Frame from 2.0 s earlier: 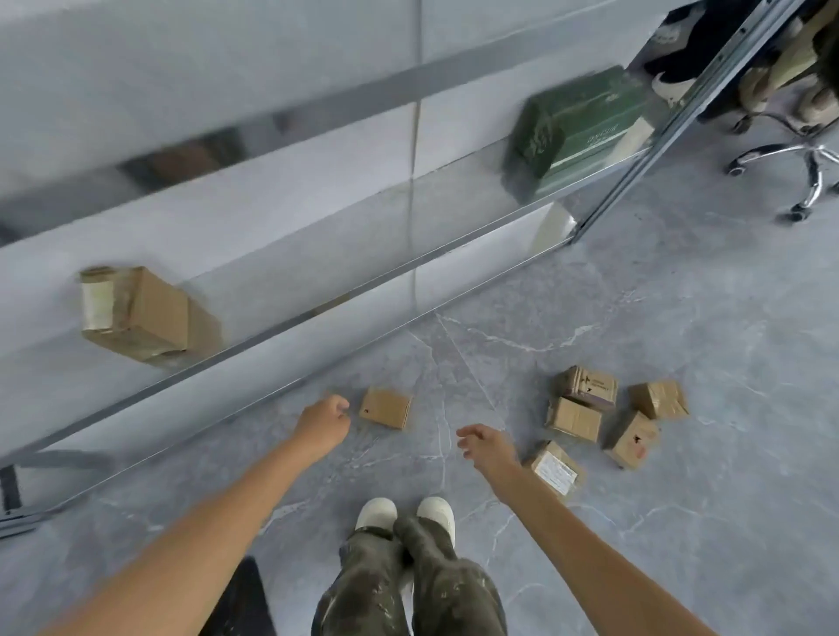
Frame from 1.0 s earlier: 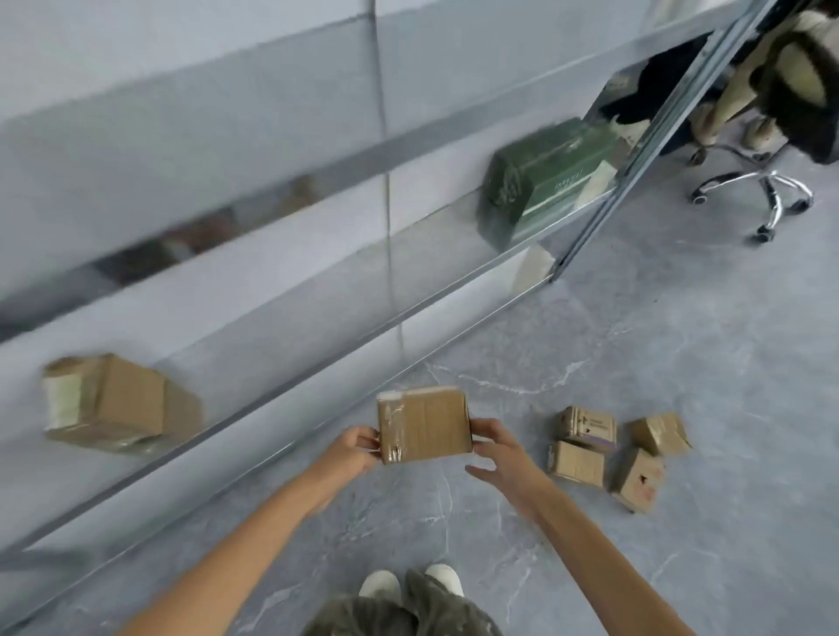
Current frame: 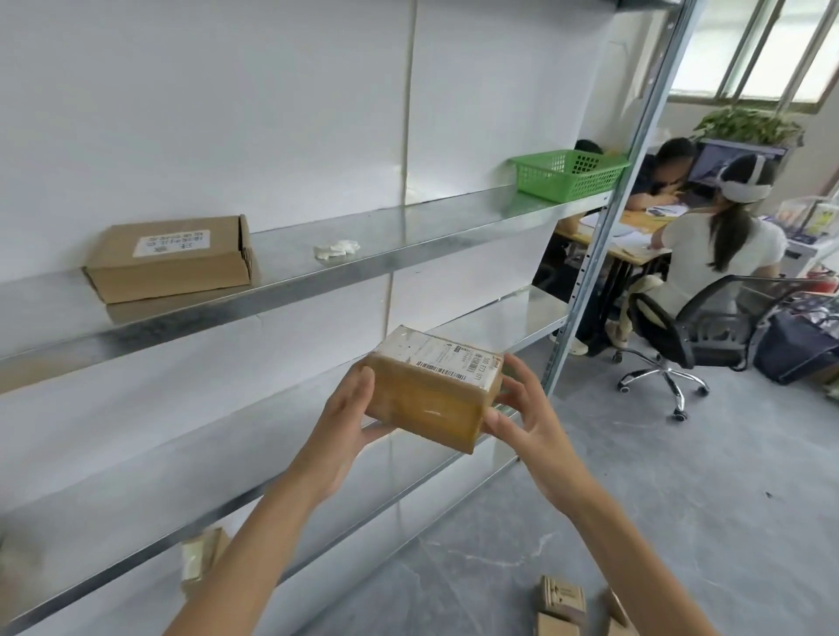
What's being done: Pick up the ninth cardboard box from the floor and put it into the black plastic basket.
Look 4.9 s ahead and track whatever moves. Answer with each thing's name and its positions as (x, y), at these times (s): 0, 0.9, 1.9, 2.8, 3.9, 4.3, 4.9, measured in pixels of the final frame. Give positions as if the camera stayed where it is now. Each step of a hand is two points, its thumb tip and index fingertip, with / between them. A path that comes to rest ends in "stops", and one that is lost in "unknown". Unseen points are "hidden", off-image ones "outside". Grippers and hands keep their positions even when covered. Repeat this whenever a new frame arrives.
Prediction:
small cardboard box with large white shipping label: (430, 388) (571, 549) hidden hidden hidden hidden hidden
left hand: (377, 369)/(397, 355) outside/(508, 603) unknown
right hand: (476, 412)/(499, 352) (679, 594)/(662, 451) unknown

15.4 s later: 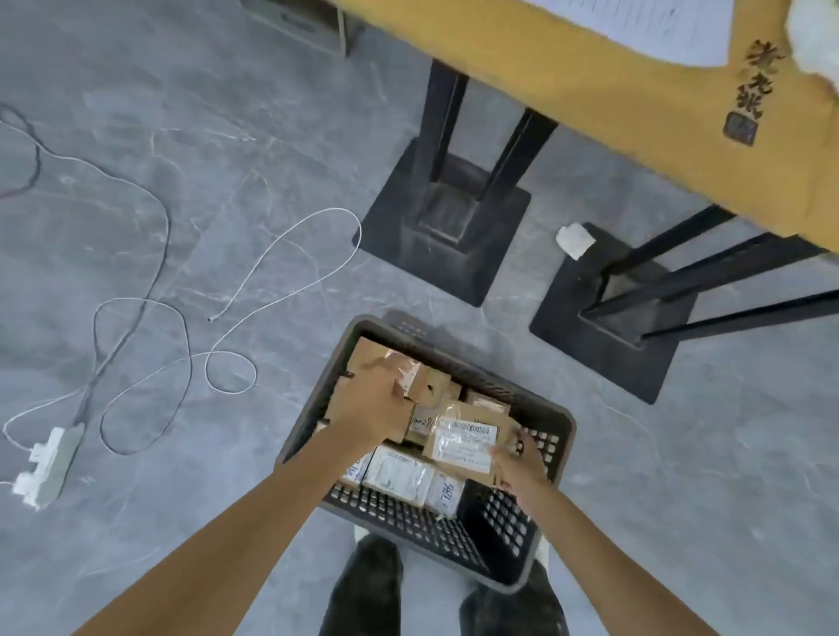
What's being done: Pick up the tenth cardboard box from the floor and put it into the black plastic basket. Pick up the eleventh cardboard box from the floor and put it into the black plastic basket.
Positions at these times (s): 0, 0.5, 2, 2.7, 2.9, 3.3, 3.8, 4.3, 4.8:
taped square cardboard box with white barcode label: (469, 441) (437, 443) (432, 440) hidden hidden hidden hidden hidden hidden
left hand: (392, 383)/(411, 367) (386, 397)/(406, 388) (389, 409)/(407, 403) unknown
right hand: (486, 450)/(508, 429) (453, 450)/(479, 430) (459, 456)/(466, 437) unknown

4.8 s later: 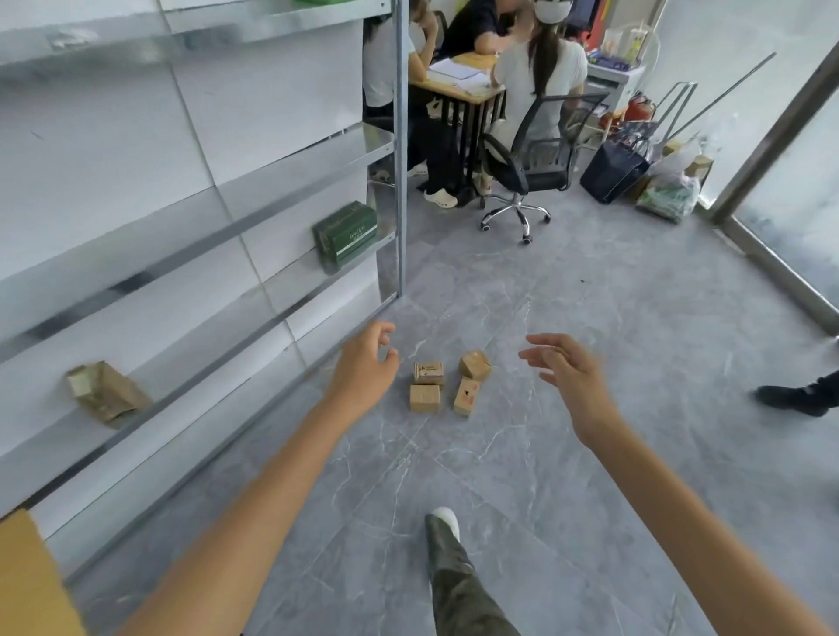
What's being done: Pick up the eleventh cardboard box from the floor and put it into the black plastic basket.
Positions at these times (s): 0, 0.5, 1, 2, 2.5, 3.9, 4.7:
cardboard box with purple stripe and black logo: (429, 372) (429, 372) (429, 372) (431, 352) (437, 191) (375, 150) (362, 351)
left hand: (392, 347)/(395, 327) (393, 286)/(395, 278) (381, 255)/(384, 254) (412, 350)/(419, 346) (416, 184)/(416, 178) (375, 160)/(324, 117) (333, 383)/(327, 388)
right hand: (547, 354)/(527, 341) (506, 280)/(493, 279) (472, 273)/(460, 273) (445, 356)/(438, 352) (457, 189)/(455, 183) (424, 131)/(402, 128) (441, 305)/(401, 333)

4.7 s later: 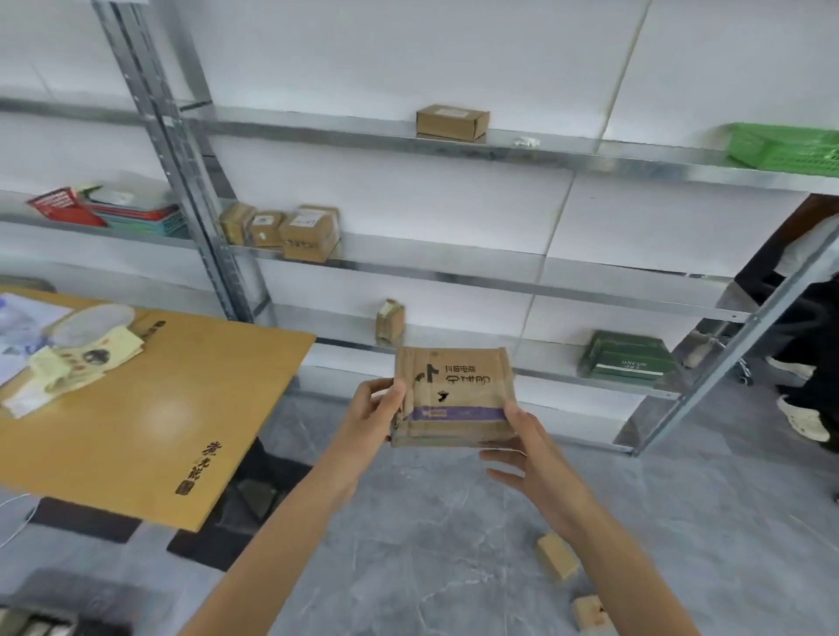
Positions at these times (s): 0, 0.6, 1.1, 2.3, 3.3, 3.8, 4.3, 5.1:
cardboard box with purple stripe and black logo: (452, 395) (59, 538) outside outside outside outside outside outside
left hand: (401, 378)/(404, 384) outside outside outside outside outside outside outside
right hand: (510, 409)/(489, 412) (78, 567)/(149, 518) outside outside outside outside/(20, 619) outside/(11, 621) outside

